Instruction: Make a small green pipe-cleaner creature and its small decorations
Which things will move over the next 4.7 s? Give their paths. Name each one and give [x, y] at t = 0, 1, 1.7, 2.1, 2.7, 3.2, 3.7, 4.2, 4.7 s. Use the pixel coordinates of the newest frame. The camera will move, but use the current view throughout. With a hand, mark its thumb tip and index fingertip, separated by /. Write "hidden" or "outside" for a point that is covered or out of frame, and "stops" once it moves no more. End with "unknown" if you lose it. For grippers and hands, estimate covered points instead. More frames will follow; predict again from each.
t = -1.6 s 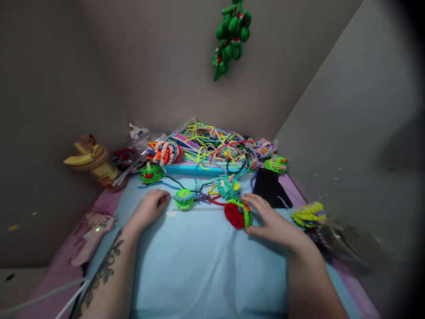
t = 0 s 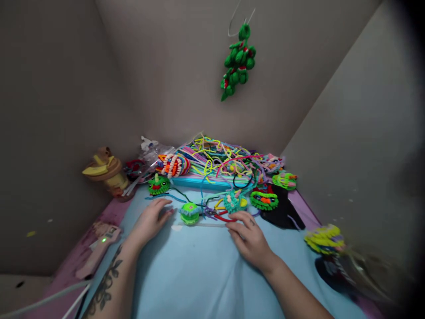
long lilac pipe cleaner: hidden hidden hidden [203, 145] [216, 160] [201, 225] [182, 238] [216, 204] [228, 173]
left hand: [170, 211]/[172, 204] [197, 165]/[196, 168] [199, 160]/[198, 163] [210, 148]/[207, 149] [198, 156]/[194, 162] [193, 226]/[197, 231] [219, 229]/[219, 232] [184, 190]/[185, 185] [199, 189]/[198, 192]
right hand: [234, 229]/[225, 228] [227, 236]/[228, 241] [225, 237]/[220, 232] [223, 236]/[219, 235] [242, 223]/[234, 210] [234, 226]/[231, 224] [229, 229]/[224, 230] [251, 214]/[249, 216] [262, 206]/[262, 208]

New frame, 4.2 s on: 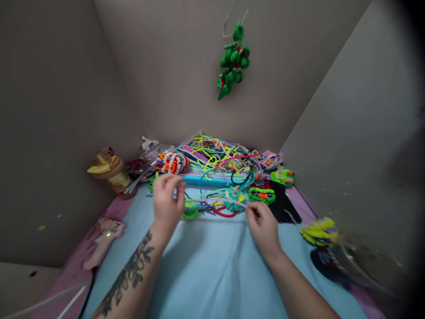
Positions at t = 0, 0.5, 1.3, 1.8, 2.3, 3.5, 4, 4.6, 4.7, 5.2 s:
long lilac pipe cleaner: [214, 199] [225, 170] [208, 170] hidden hidden hidden hidden hidden hidden hidden
short lilac pipe cleaner piece: hidden hidden [195, 203] [217, 222] [218, 224] [223, 222] [226, 225] [221, 223] [222, 223] [223, 220]
left hand: [183, 186]/[183, 181] [198, 186]/[197, 189] [185, 205]/[186, 205] [202, 223]/[206, 223] [211, 227]/[210, 230] [219, 223]/[221, 226] [229, 224]/[226, 226] [217, 221]/[219, 228] [217, 223]/[220, 229] [218, 223]/[221, 226]
right hand: [248, 208]/[246, 210] [258, 200]/[258, 203] [235, 188]/[242, 175] [228, 219]/[224, 222] [222, 224]/[220, 228] [225, 220]/[225, 225] [226, 219]/[229, 223] [227, 223]/[221, 222] [226, 224]/[221, 224] [229, 220]/[224, 220]

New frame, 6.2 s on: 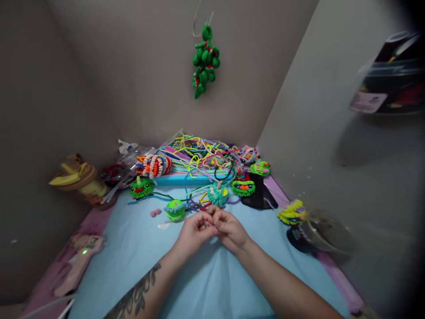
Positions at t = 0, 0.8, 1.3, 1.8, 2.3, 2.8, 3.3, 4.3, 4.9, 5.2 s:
left hand: [220, 229]/[212, 226] [208, 222]/[204, 229] [211, 227]/[206, 233] [205, 223]/[206, 228] [209, 224]/[210, 227] [214, 221]/[212, 225] [210, 225]/[204, 233] [206, 221]/[208, 225] [210, 221]/[211, 226] [204, 222]/[206, 226]
right hand: [217, 224]/[217, 226] [213, 221]/[210, 221] [215, 221]/[212, 225] [212, 222]/[207, 219] [212, 219]/[212, 222] [215, 217]/[216, 220] [210, 225]/[205, 224] [214, 218]/[210, 221] [211, 220]/[212, 222] [211, 221]/[206, 223]

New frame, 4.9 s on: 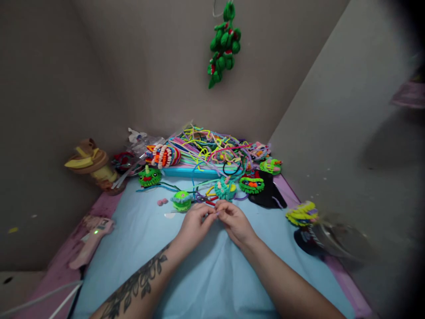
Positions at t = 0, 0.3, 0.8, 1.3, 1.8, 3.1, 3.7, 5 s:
right hand: [218, 213]/[219, 215] [217, 214]/[212, 215] [219, 209]/[220, 215] [219, 207]/[219, 210] [217, 212]/[212, 214] [224, 208]/[218, 200] [220, 209]/[221, 214] [220, 210]/[222, 212]

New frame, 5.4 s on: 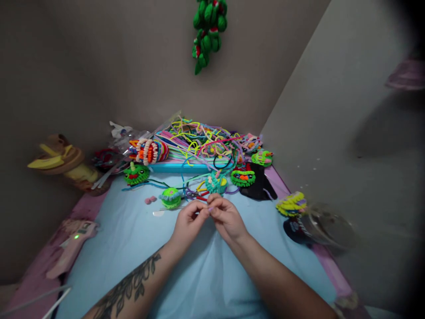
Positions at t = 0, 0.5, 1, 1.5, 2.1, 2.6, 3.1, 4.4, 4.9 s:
left hand: [210, 209]/[210, 215] [209, 211]/[207, 214] [208, 210]/[208, 214] [203, 210]/[203, 216] [204, 206]/[200, 214] [208, 207]/[206, 214] [208, 209]/[206, 214] [205, 211]/[210, 211] [203, 205]/[204, 208]

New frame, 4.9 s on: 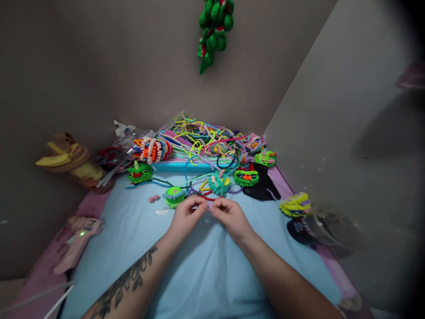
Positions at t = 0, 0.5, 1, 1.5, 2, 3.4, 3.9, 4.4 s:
left hand: [207, 204]/[208, 207] [213, 207]/[208, 218] [211, 205]/[208, 218] [208, 204]/[207, 214] [206, 206]/[208, 210] [207, 210]/[209, 205] [207, 205]/[206, 211] [209, 207]/[206, 215]
right hand: [210, 207]/[213, 212] [209, 211]/[208, 208] [209, 210]/[207, 208] [212, 208]/[209, 203] [210, 207]/[212, 213] [211, 203]/[214, 209] [212, 204]/[212, 209] [212, 209]/[206, 207]

